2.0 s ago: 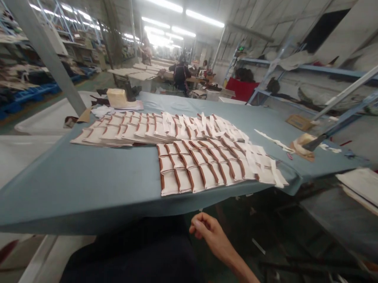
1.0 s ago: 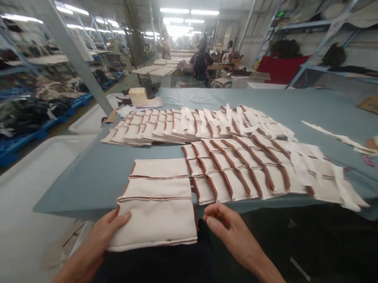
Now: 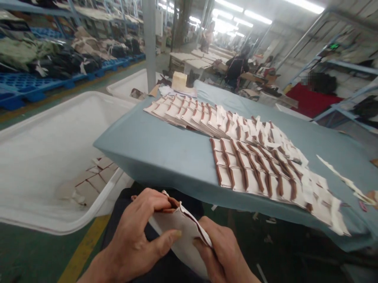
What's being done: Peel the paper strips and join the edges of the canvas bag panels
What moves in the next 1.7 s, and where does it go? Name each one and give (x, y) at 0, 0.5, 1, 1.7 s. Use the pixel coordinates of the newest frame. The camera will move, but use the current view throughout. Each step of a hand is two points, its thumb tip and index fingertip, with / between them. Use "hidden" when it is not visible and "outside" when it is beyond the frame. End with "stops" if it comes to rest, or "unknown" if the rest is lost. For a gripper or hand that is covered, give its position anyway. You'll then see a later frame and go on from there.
cream canvas bag panel with brown lining: (182, 234) (168, 228) (182, 256) (179, 253)
left hand: (173, 219)/(170, 213) (167, 221)/(175, 229) (169, 233)/(172, 246) (174, 226)/(169, 240)
right hand: (197, 236)/(192, 245) (176, 231)/(182, 229) (182, 237)/(179, 236) (173, 225)/(178, 237)

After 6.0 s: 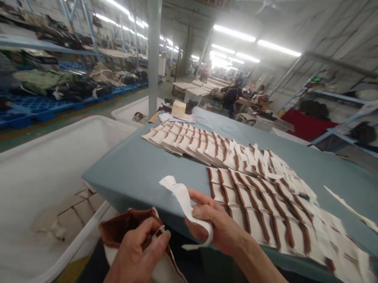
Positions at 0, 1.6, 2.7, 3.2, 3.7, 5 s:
cream canvas bag panel with brown lining: (145, 250) hidden outside outside outside outside
narrow white paper strip: (186, 206) (173, 184) stops
wide white paper strip: hidden (177, 268) outside outside outside outside
right hand: (189, 215)/(174, 202) (181, 282)/(167, 244) outside outside outside outside

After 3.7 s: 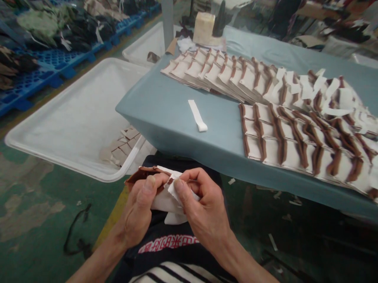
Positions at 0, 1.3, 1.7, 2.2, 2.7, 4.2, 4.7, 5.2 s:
cream canvas bag panel with brown lining: (159, 193) (181, 200) (182, 217) (188, 217) (196, 217) (202, 230) (187, 223) (207, 236)
wide white paper strip: (176, 195) (189, 217) (202, 221) (206, 220) (198, 229) hidden hidden hidden
right hand: (174, 182)/(178, 191) (187, 183)/(194, 200) (185, 205)/(186, 179) (200, 193)/(212, 196) (200, 193)/(209, 197) (201, 225)/(211, 215) (200, 220)/(220, 211) (205, 203)/(213, 187)

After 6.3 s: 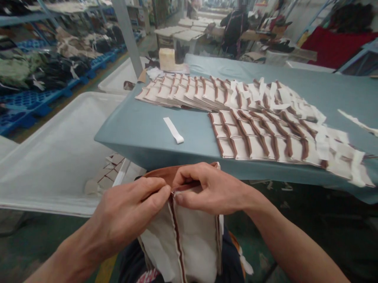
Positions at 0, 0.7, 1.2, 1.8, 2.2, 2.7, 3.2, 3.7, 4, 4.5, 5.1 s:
cream canvas bag panel with brown lining: (180, 228) (170, 228) (165, 236) (162, 240) (158, 239) (160, 236) (161, 235) (163, 232) (164, 234) (161, 237) (160, 237)
left hand: (157, 196)/(171, 196) (158, 192)/(155, 205) (154, 203)/(157, 211) (150, 205)/(153, 219) (142, 206)/(152, 214) (146, 205)/(150, 216) (151, 201)/(150, 216) (154, 199)/(156, 212) (156, 198)/(153, 214) (157, 198)/(149, 218) (155, 203)/(155, 216)
right hand: (175, 198)/(178, 198) (170, 195)/(171, 203) (166, 201)/(167, 206) (168, 204)/(167, 213) (164, 202)/(165, 206) (166, 203)/(168, 205) (158, 206)/(166, 204) (166, 196)/(166, 205) (170, 196)/(172, 205) (171, 197)/(171, 204) (166, 200)/(175, 207)

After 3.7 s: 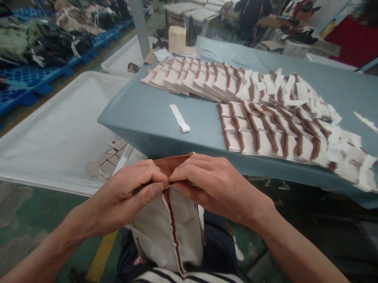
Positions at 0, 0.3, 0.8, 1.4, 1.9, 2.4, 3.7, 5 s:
cream canvas bag panel with brown lining: (169, 216) (170, 218) (167, 221) (166, 221) (166, 223) (168, 223) (161, 217) (176, 211)
left hand: (160, 183)/(162, 196) (163, 183)/(158, 198) (163, 183)/(154, 202) (161, 187)/(160, 200) (164, 184)/(158, 201) (166, 182)/(163, 193) unknown
right hand: (174, 182)/(173, 190) (178, 182)/(178, 191) (178, 183)/(177, 190) (174, 185)/(182, 193) (161, 195)/(182, 192) (178, 178)/(182, 188) (175, 193)/(175, 198) (194, 188)/(208, 189)

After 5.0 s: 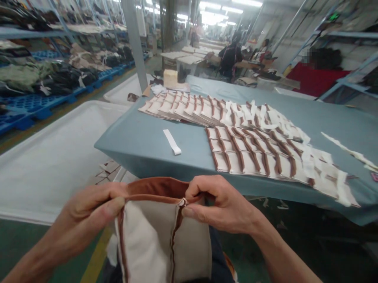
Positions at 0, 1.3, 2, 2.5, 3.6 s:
cream canvas bag panel with brown lining: (164, 234) (176, 236) (173, 235) (171, 244) (180, 233)
left hand: (117, 191)/(127, 212) (161, 205)/(168, 208) (168, 208)/(166, 218) (164, 211)/(155, 229) (176, 212)/(166, 215)
right hand: (180, 211)/(193, 211) (175, 204)/(179, 207) (178, 209)/(177, 218) (175, 219)/(187, 225) (171, 219)/(189, 218)

